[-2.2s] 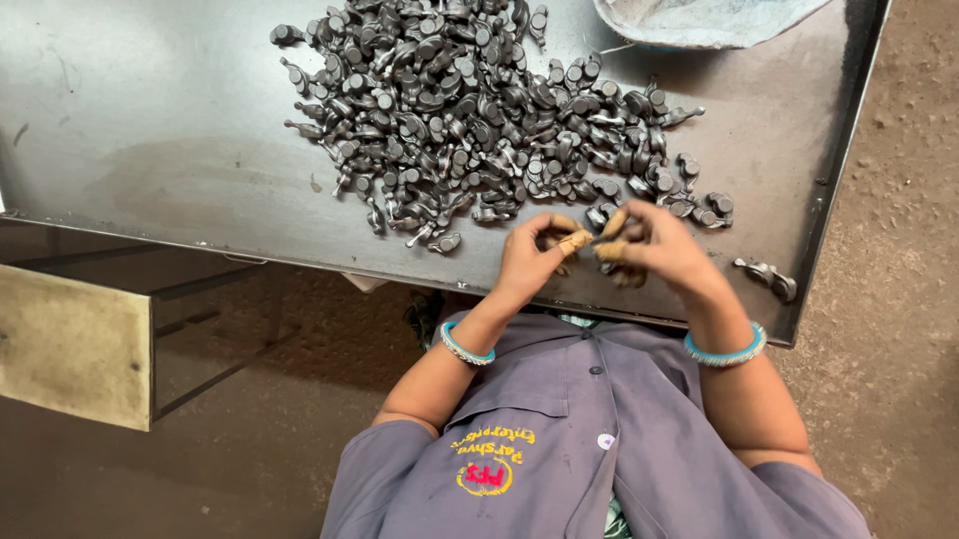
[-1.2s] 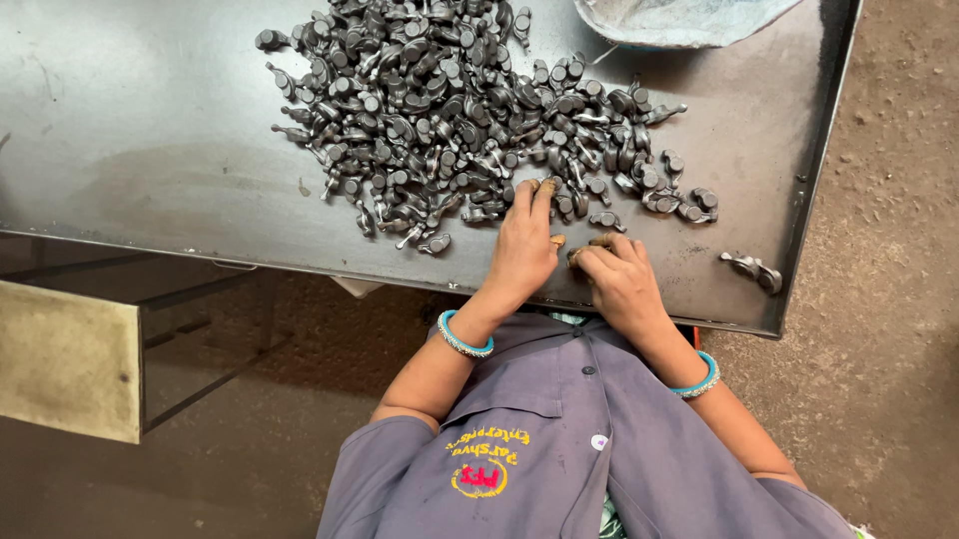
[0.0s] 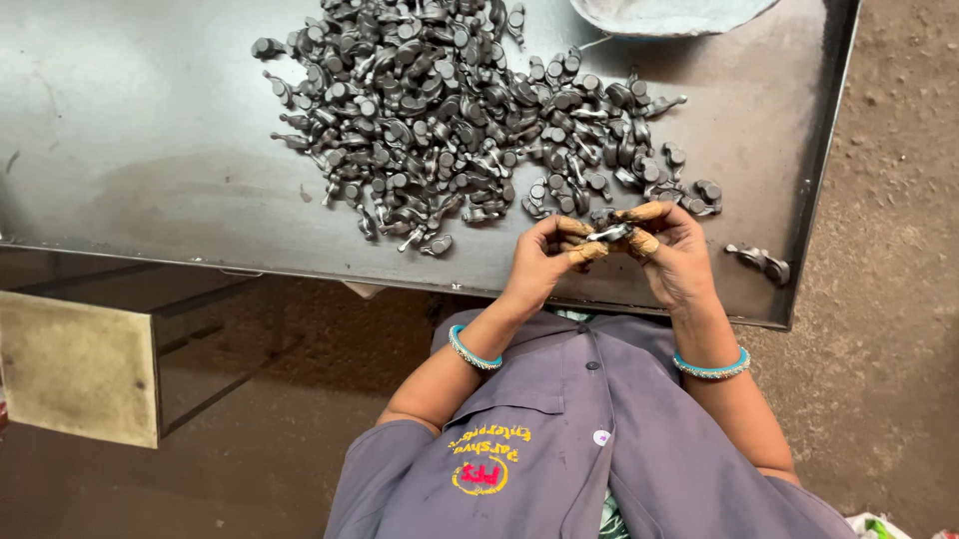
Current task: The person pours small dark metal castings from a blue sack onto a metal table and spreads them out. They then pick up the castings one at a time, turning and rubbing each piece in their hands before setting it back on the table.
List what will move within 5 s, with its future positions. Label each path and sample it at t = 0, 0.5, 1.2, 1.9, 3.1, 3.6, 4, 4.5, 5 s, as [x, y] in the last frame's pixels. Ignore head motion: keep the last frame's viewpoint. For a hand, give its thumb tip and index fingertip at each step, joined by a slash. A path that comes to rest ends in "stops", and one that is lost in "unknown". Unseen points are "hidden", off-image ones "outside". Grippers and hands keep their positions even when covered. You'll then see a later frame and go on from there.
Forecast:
small dark metal casting: [610, 232] [604, 258] hidden hidden hidden hidden hidden hidden hidden
small dark metal casting: hidden hidden hidden hidden [613, 234] [616, 229] [606, 233] [602, 250] hidden
left hand: [597, 248]/[592, 231] [586, 258]/[578, 254] [579, 248]/[573, 213] [585, 228]/[585, 223] [559, 232]/[545, 190] [582, 248]/[570, 209] [591, 244]/[587, 227] [573, 245]/[577, 228] [568, 237]/[555, 209]
right hand: [640, 234]/[641, 216] [618, 253]/[624, 243] [622, 229]/[628, 212] [629, 229]/[621, 214] [615, 247]/[612, 228] [637, 229]/[649, 213] [632, 230]/[630, 216] [614, 247]/[625, 238] [603, 216]/[598, 183]

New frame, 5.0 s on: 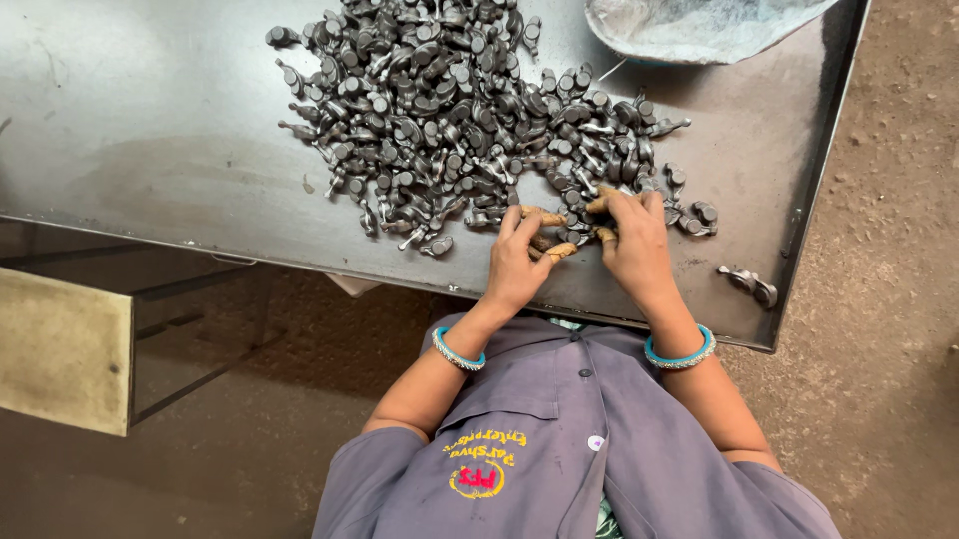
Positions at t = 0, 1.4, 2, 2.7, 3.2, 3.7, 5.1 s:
small dark metal casting: hidden [637, 198] [627, 234] [610, 250] [614, 259] [769, 167] [766, 170]
left hand: [565, 248]/[555, 220] [575, 261]/[565, 222] [609, 267]/[595, 233] [595, 257]/[594, 242] [593, 261]/[595, 247] [600, 260]/[591, 241] [578, 277]/[581, 225]
right hand: [601, 231]/[599, 198] [643, 194]/[663, 171] [650, 239]/[663, 218] [637, 251]/[632, 231] [621, 266]/[624, 245] [738, 205]/[766, 191] [639, 257]/[665, 236]

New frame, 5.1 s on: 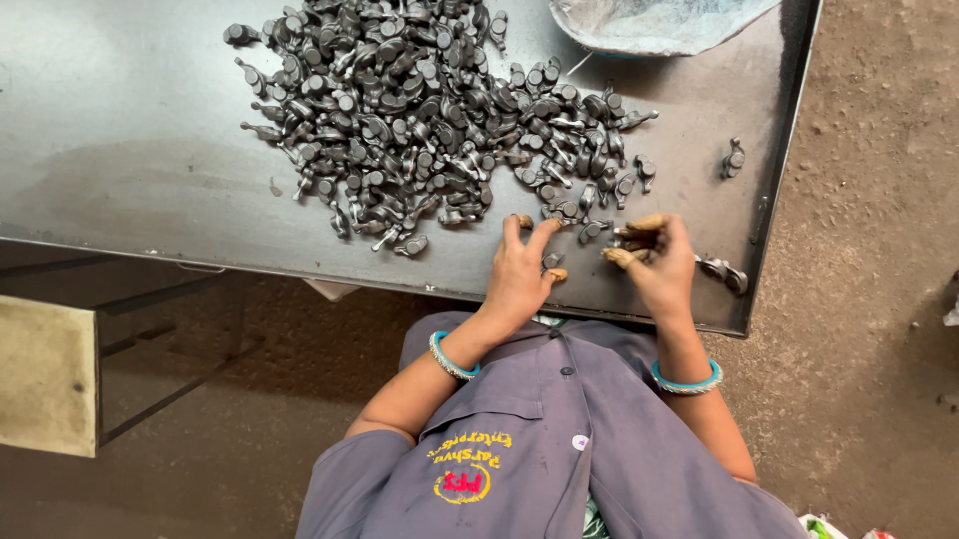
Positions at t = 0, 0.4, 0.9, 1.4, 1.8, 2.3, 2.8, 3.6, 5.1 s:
small dark metal casting: [629, 235] [631, 249] [651, 111] hidden hidden hidden hidden hidden hidden
small dark metal casting: hidden hidden hidden [602, 237] [595, 239] [587, 253] hidden hidden hidden
small dark metal casting: hidden hidden hidden hidden hidden hidden [591, 207] [618, 234] hidden
left hand: [556, 271]/[556, 220] [561, 251]/[555, 215] [557, 262]/[551, 220] [569, 262]/[557, 227] [579, 257]/[569, 238] [563, 253]/[561, 241] [543, 250]/[529, 214] [551, 248]/[533, 216] [569, 243]/[569, 230]
right hand: [614, 249]/[639, 227] [647, 253]/[643, 230] [642, 210]/[667, 190] [606, 245]/[613, 229] [613, 240]/[621, 224] [597, 253]/[597, 244] [605, 219]/[589, 184] [634, 238]/[624, 222] [610, 231]/[598, 223]

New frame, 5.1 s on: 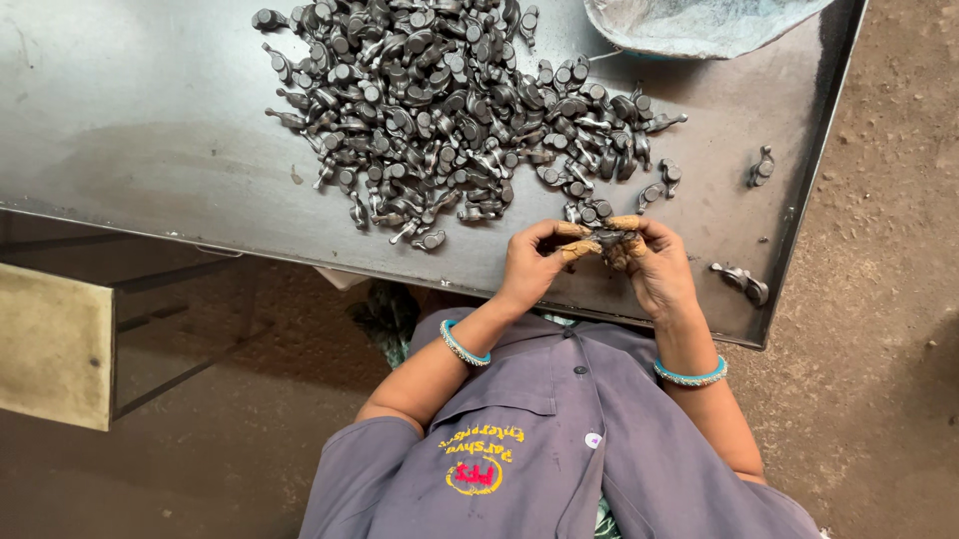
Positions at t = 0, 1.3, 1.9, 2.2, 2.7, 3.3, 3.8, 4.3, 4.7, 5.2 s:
small dark metal casting: hidden [612, 236] [630, 232] [607, 258] hidden hidden hidden hidden hidden hidden
small dark metal casting: hidden hidden hidden hidden hidden [586, 235] [649, 148] hidden hidden hidden
small dark metal casting: hidden hidden hidden hidden hidden hidden [585, 222] [610, 225] [620, 242] [605, 256]
left hand: [587, 244]/[587, 230] [571, 254]/[557, 221] [575, 251]/[563, 218] [569, 239]/[560, 212] [561, 225]/[550, 193] [569, 228]/[566, 219] [555, 239]/[542, 227] [558, 259]/[556, 228] [562, 252]/[558, 225] [553, 247]/[548, 229]
right hand: [629, 233]/[617, 225] [622, 246]/[619, 222] [640, 242]/[651, 215] [620, 258]/[616, 238] [624, 206]/[628, 179] [598, 246]/[600, 223] [634, 205]/[648, 184] [606, 235]/[625, 216] [637, 244]/[627, 226] [609, 264]/[608, 242]

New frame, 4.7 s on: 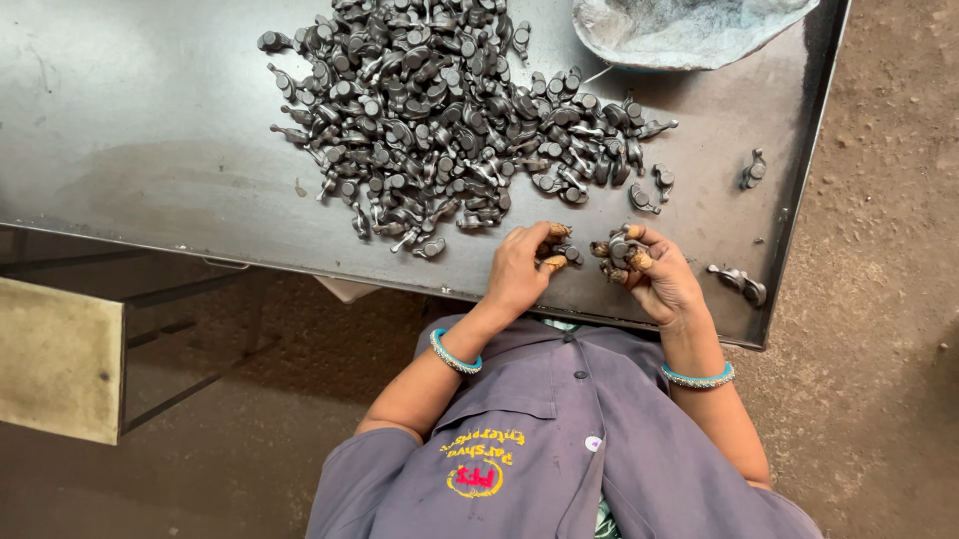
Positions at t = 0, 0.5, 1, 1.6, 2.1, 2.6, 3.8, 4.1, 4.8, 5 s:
small dark metal casting: [619, 249] [604, 262] hidden hidden hidden hidden hidden hidden hidden hidden
small dark metal casting: [566, 253] [566, 249] [580, 235] [574, 248] [586, 230] [599, 233] hidden hidden hidden hidden
small dark metal casting: [640, 198] [640, 198] [637, 204] [596, 240] [638, 202] hidden hidden hidden hidden hidden
small dark metal casting: hidden hidden hidden hidden hidden hidden [601, 223] [604, 255] [627, 240] [596, 270]
small dark metal casting: hidden hidden hidden hidden hidden hidden [559, 212] [556, 233] stops
left hand: [562, 259]/[557, 233] [553, 255]/[548, 237] [568, 238]/[562, 221] [572, 237]/[581, 231] [557, 228]/[553, 200] [546, 223]/[545, 181] [554, 240]/[555, 206] [557, 249]/[554, 224] [555, 246]/[553, 222] [549, 246]/[552, 222]
right hand: [635, 249]/[626, 232] [608, 270]/[607, 249] [622, 222]/[634, 190] [615, 241]/[608, 226] [624, 224]/[639, 206] [593, 243]/[604, 224] [600, 241]/[599, 211] [600, 272]/[613, 250] [638, 233]/[624, 231] [606, 252]/[609, 243]

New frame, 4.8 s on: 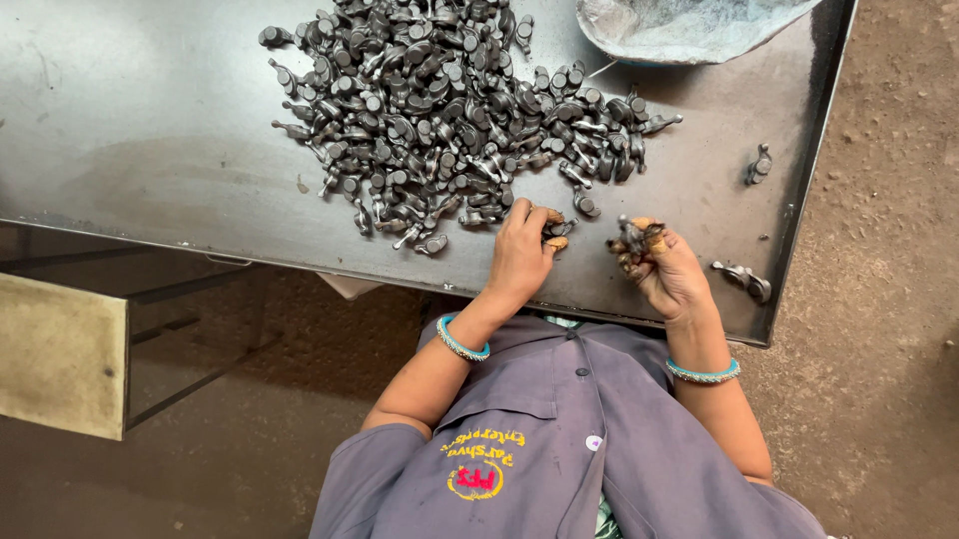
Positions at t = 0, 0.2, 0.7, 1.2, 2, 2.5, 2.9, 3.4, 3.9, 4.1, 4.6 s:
small dark metal casting: [631, 237] [599, 266] hidden hidden hidden hidden hidden hidden hidden hidden hidden
small dark metal casting: [584, 202] [584, 202] [591, 205] [618, 236] [675, 124] hidden hidden hidden hidden hidden hidden
small dark metal casting: [559, 228] [559, 228] [559, 228] [575, 233] [586, 239] [608, 232] [626, 241] [728, 28] hidden hidden hidden
small dark metal casting: hidden hidden hidden hidden hidden hidden hidden [585, 212] [606, 229] [603, 237] [676, 90]
left hand: [558, 242]/[556, 218] [552, 242]/[555, 218] [550, 243]/[552, 218] [599, 245]/[602, 210] [565, 197]/[583, 152] [557, 212]/[581, 168] [570, 242]/[587, 200] [556, 246]/[553, 202] [570, 232]/[580, 201] [585, 230]/[592, 213] [551, 222]/[556, 198]
right hand: [641, 229]/[628, 227] [610, 249]/[613, 240] [590, 220]/[607, 201] [644, 238]/[630, 219] [651, 197]/[661, 177] [601, 241]/[611, 220] [642, 231]/[624, 227] [613, 214]/[629, 172] [621, 235]/[620, 215] [627, 239]/[612, 223] [624, 224]/[632, 181]

